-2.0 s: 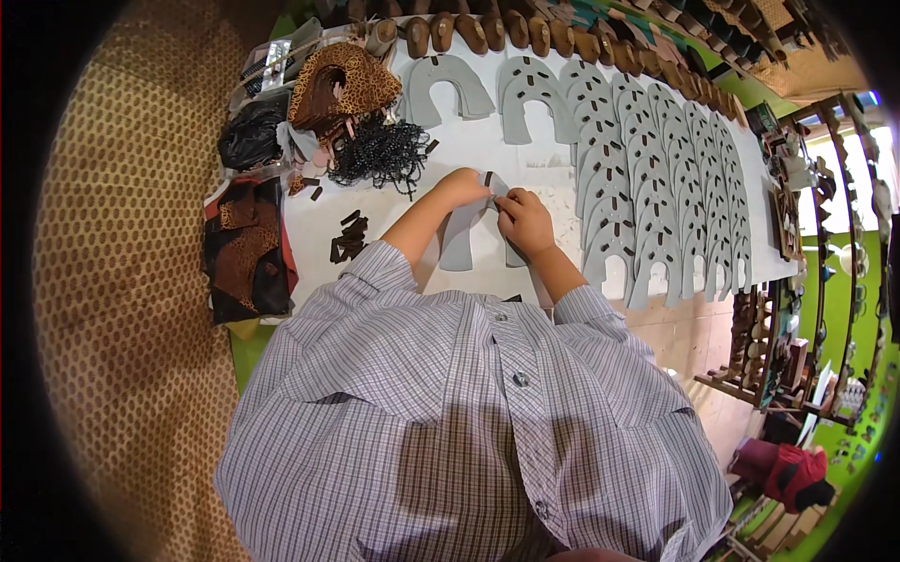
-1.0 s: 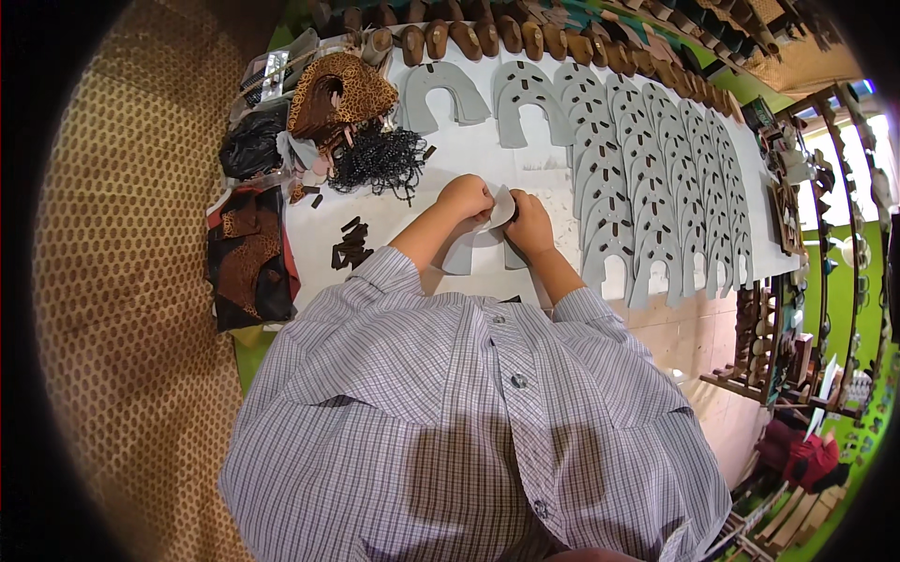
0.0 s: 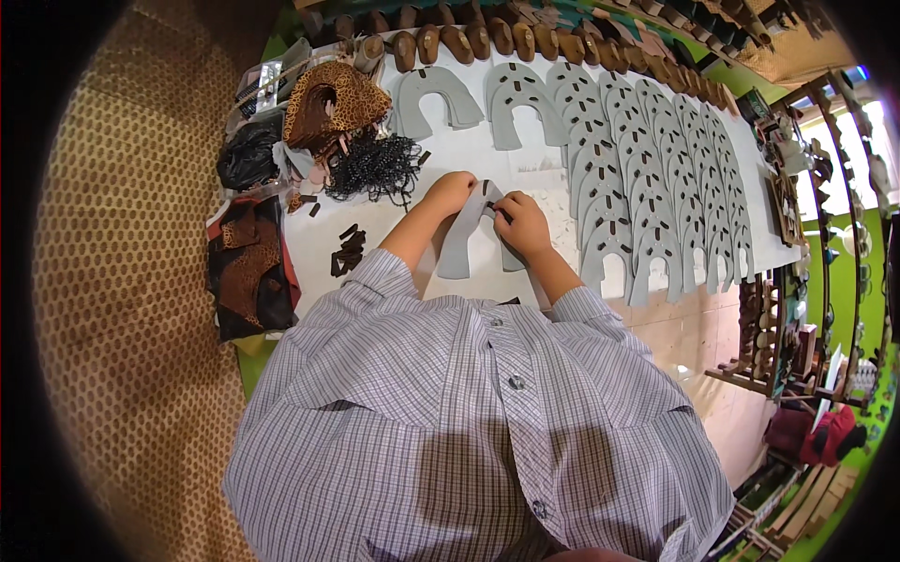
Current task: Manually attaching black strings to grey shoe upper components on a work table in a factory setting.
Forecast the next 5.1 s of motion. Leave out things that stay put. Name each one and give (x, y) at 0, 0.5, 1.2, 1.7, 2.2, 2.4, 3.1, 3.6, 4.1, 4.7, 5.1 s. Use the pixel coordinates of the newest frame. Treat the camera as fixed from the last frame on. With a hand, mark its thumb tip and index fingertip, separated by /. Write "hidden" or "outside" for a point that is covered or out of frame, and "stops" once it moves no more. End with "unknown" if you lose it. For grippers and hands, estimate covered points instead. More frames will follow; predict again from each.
small dark folded loop tab: hidden hidden hidden hidden hidden hidden (436, 208) (466, 207) (465, 208) hidden hidden
left hand: (480, 188)/(472, 193) (483, 189)/(477, 203) (477, 228)/(474, 196) (472, 251)/(460, 214) (386, 244)/(380, 233) (349, 240)/(346, 232) (423, 220)/(419, 217) (457, 216)/(451, 212) (463, 219)/(463, 217) stops
right hand: (500, 216)/(499, 209) (500, 214)/(500, 208) (502, 213)/(504, 203) (503, 211)/(502, 204) (508, 206)/(506, 200) (508, 207)/(507, 201) (509, 208)/(508, 202) (509, 209)/(506, 201) (508, 209)/(505, 199) (482, 198)/(490, 177) (470, 207)/(485, 199)

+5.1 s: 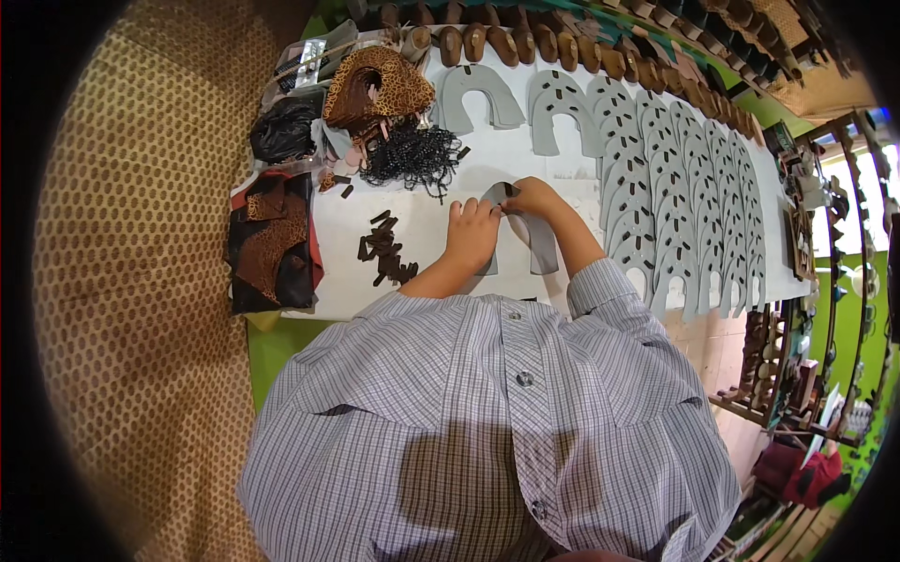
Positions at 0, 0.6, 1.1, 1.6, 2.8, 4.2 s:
left hand: (494, 220)/(495, 211) (489, 227)/(497, 208) (492, 239)/(492, 214) stops
right hand: (501, 208)/(516, 201) (499, 202)/(515, 205) (501, 199)/(499, 204) (505, 200)/(504, 200) (495, 203)/(517, 206) (531, 220)/(533, 205)

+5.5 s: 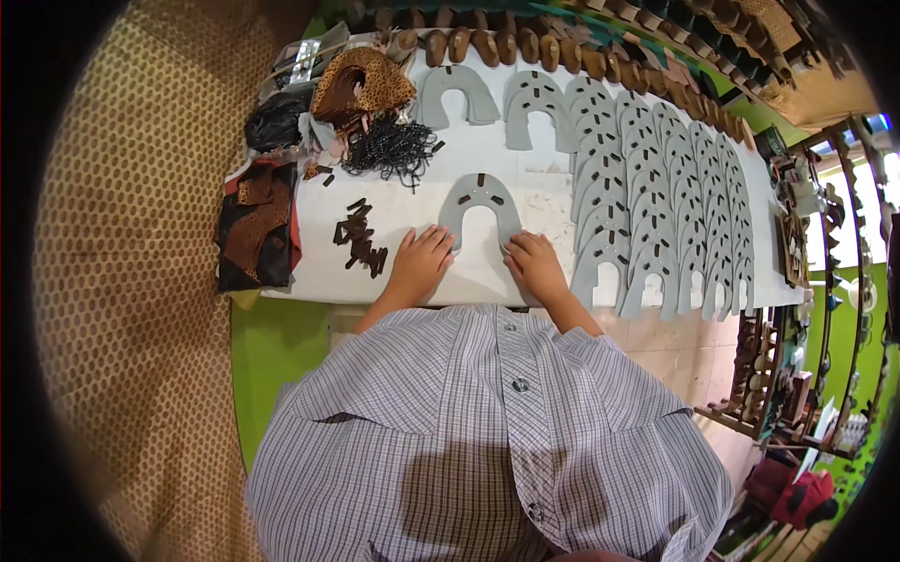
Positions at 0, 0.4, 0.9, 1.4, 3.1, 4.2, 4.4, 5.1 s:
grey U-shaped shoe upper: (480, 192) (488, 191) (544, 94) (543, 118) stops
grey U-shaped shoe upper: (451, 79) (451, 79) (451, 79) (451, 79) (451, 79) (450, 78) (450, 78) (469, 138)
small dark folded loop tab: (498, 200) (505, 196) (561, 95) (560, 124) (554, 128) hidden hidden (554, 126)
small dark folded loop tab: (464, 198) (472, 199) (507, 154) (534, 120) (526, 127) hidden hidden (527, 125)
left hand: (450, 260)/(449, 239) (463, 229)/(460, 224) (521, 89)/(518, 89) (519, 172)/(516, 172) (511, 157)/(502, 138) (426, 128)/(427, 132) (428, 122)/(429, 125) (441, 187)/(442, 180)
right hand: (506, 264)/(508, 246) (529, 229)/(527, 218) (599, 103)/(597, 96) (570, 170)/(567, 167) (562, 168)/(563, 160) (502, 123)/(492, 117) (504, 120)/(498, 118) (510, 188)/(506, 180)

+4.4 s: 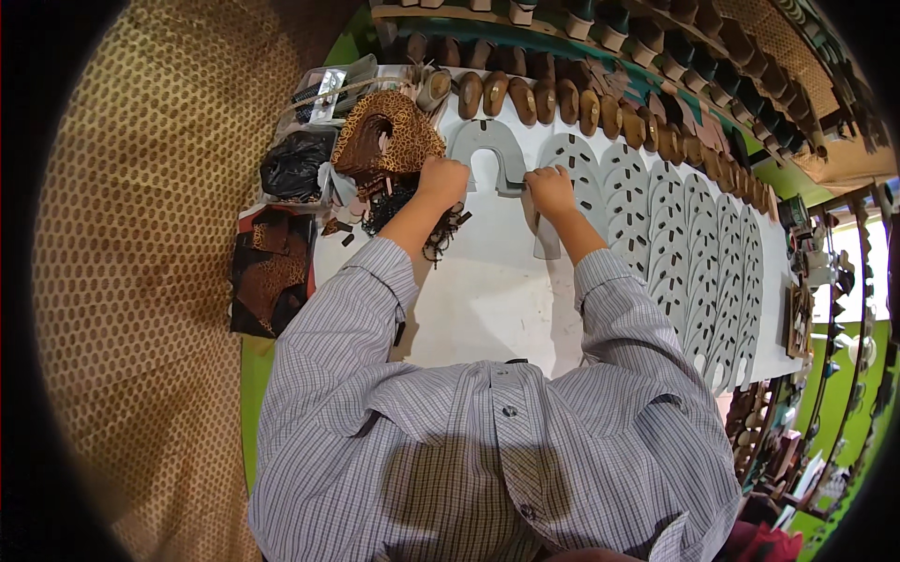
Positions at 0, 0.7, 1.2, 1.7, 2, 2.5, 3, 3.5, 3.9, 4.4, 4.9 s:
grey U-shaped shoe upper: (484, 136) (500, 222) (505, 283) (503, 277) (502, 277) (502, 277) (502, 277) (502, 277) (502, 277) (507, 275) (511, 278)
small dark folded loop tab: hidden hidden hidden hidden hidden hidden (402, 323) (430, 313) (505, 282) (518, 283) (517, 286)
left hand: (456, 181)/(457, 184) (465, 264)/(466, 258) (487, 325)/(484, 302) (492, 319)/(482, 283) (484, 337)/(474, 301) (463, 360)/(460, 350) (417, 362)/(416, 354) (422, 322)/(419, 313) (463, 302)/(462, 287) (500, 275)/(499, 250) (507, 281)/(494, 265)
right hand: (535, 186)/(528, 182) (533, 270)/(531, 262) (517, 334)/(522, 308) (503, 334)/(517, 296) (508, 349)/(519, 316) (462, 316)/(456, 305) (412, 323)/(408, 316) (438, 321)/(435, 309) (509, 289)/(513, 285) (523, 291)/(529, 288) (522, 295)/(522, 289)

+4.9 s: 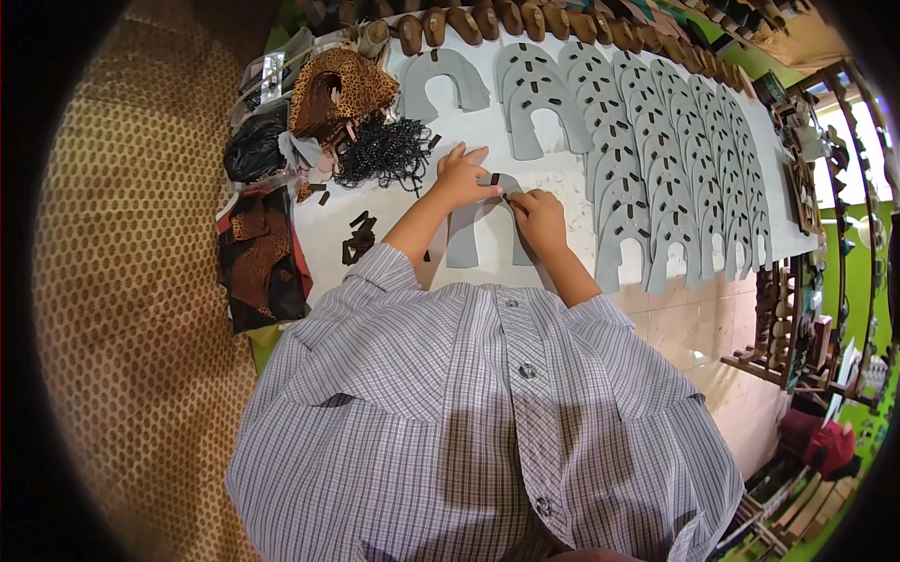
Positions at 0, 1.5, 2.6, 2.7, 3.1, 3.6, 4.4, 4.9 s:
left hand: (497, 196)/(479, 185) (497, 194)/(495, 191) (481, 179)/(481, 178) (489, 173)/(483, 174) (495, 193)/(481, 181) (482, 199)/(477, 167) (487, 215)/(481, 180) (489, 215)/(482, 179)

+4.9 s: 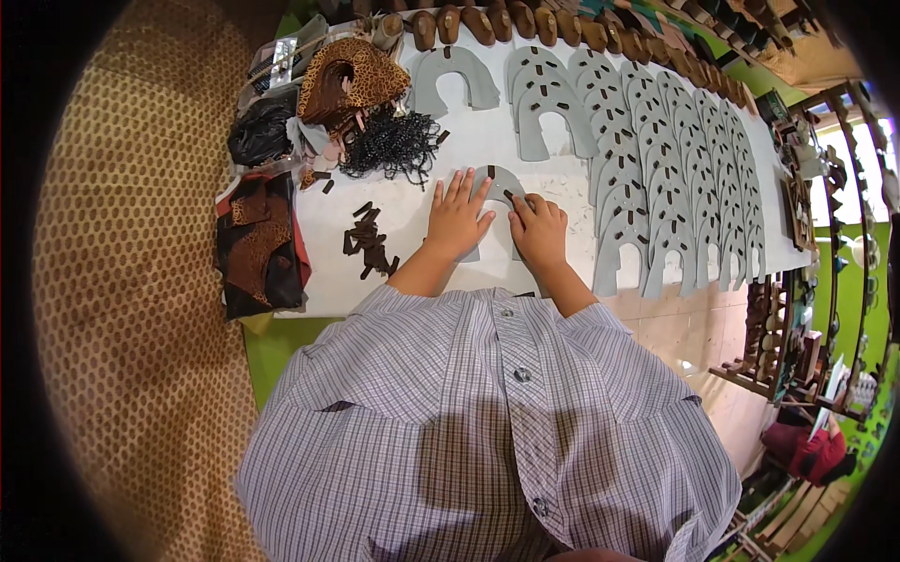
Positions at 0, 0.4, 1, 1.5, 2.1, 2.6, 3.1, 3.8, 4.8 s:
left hand: (491, 215)/(487, 179) (494, 234)/(479, 195) (483, 256)/(468, 218) (474, 256)/(460, 235) (482, 214)/(472, 190) (482, 193)/(473, 168) (479, 236)/(453, 205) (491, 229)/(476, 197) (488, 269)/(475, 241)
right hand: (512, 216)/(515, 198) (507, 217)/(511, 193) (506, 256)/(519, 217) (510, 261)/(521, 226) (502, 217)/(507, 194) (501, 197)/(508, 172) unknown

